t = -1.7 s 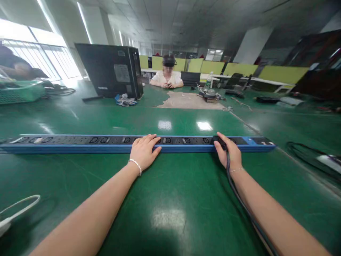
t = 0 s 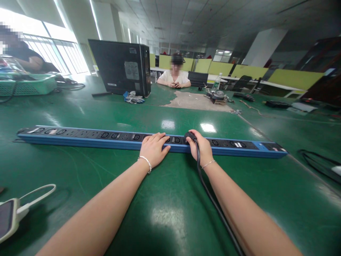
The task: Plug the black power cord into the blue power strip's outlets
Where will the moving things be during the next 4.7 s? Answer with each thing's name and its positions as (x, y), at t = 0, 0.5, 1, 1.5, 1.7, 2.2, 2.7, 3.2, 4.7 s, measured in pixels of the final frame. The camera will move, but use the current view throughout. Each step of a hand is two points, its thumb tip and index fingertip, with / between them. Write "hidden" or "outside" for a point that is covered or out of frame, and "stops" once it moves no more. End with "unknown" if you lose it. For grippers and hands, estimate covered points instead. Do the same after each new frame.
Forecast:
black power cord with plug: (191, 137) (188, 139) (187, 141) (186, 141) (187, 142) (187, 141) (187, 141) (185, 136) (153, 138)
left hand: (169, 146)/(169, 137) (169, 146)/(169, 138) (169, 146)/(169, 138) (177, 148)/(178, 134) (185, 147)/(189, 134) (186, 142)/(188, 135) (187, 142)/(189, 137) (187, 139)/(188, 131) (157, 140)/(156, 133)
right hand: (188, 138)/(187, 132) (185, 140)/(186, 134) (186, 144)/(185, 136) (186, 143)/(186, 133) (188, 144)/(186, 134) (189, 150)/(189, 136) (192, 148)/(188, 137) stops

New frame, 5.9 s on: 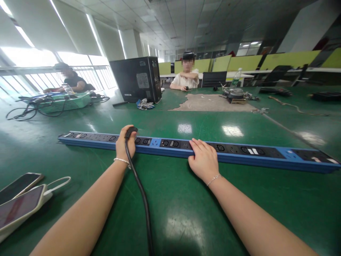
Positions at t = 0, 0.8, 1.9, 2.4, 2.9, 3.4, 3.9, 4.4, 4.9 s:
black power cord with plug: (130, 132) (123, 138) (124, 139) (124, 139) (114, 131) (151, 139) (152, 141) stops
left hand: (134, 132)/(132, 127) (127, 139)/(128, 134) (128, 141)/(129, 134) (128, 141)/(129, 135) (120, 132)/(118, 127) (154, 141)/(155, 134) (155, 143)/(157, 137) stops

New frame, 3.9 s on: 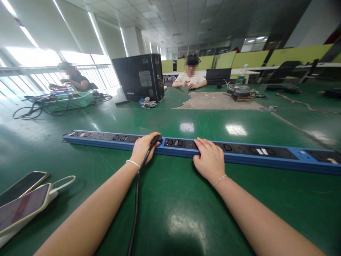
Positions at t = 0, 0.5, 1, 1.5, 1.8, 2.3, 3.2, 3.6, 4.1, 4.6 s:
black power cord with plug: (156, 140) (157, 141) (157, 141) (157, 141) (157, 140) (157, 141) (185, 137) (187, 138) (189, 139) (189, 143)
left hand: (159, 142)/(161, 136) (159, 143)/(161, 137) (160, 143)/(160, 136) (161, 143)/(160, 136) (161, 142)/(161, 136) (161, 143)/(161, 137) (190, 139)/(189, 136) (192, 141)/(191, 137) (192, 142)/(192, 138) (189, 143)/(192, 137)
right hand: (199, 154)/(195, 142) (199, 153)/(195, 142) (199, 154)/(195, 142) (199, 154)/(195, 141) (199, 154)/(195, 142) (199, 154)/(194, 141) (198, 154)/(194, 141) (197, 154)/(194, 140) (198, 154)/(194, 140) (193, 156)/(187, 137)

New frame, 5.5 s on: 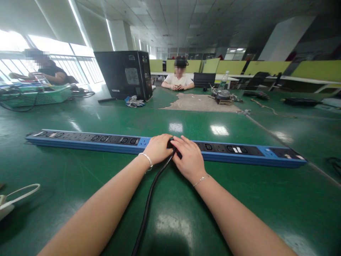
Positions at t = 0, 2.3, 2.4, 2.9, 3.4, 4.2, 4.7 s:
black power cord with plug: (172, 144) hidden (226, 144) (229, 147) (227, 148) (235, 146) hidden
left hand: (171, 148)/(174, 139) (183, 155)/(174, 141) stops

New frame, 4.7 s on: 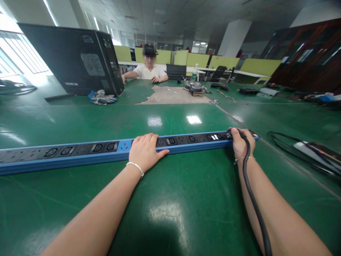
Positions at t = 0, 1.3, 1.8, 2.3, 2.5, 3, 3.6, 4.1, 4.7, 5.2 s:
black power cord with plug: hidden (245, 130) (243, 132) (243, 133) (242, 134) (243, 135) (243, 130) (234, 134) (234, 135) (247, 129)

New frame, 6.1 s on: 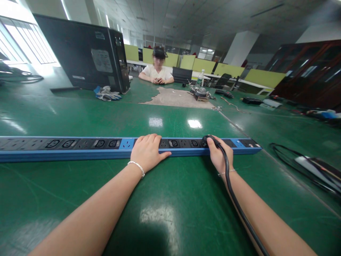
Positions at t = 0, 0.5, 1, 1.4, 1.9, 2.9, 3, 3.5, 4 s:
black power cord with plug: (210, 141) (210, 142) (209, 143) (208, 144) (208, 144) (221, 138) (218, 139) (177, 143) (166, 142)
right hand: (209, 139)/(209, 137) (208, 139)/(208, 138) (206, 142)/(207, 139) (205, 144)/(206, 139) (203, 144)/(206, 135) (213, 138)/(213, 134) (213, 138)/(213, 134) (170, 144)/(172, 137) (161, 142)/(164, 136)

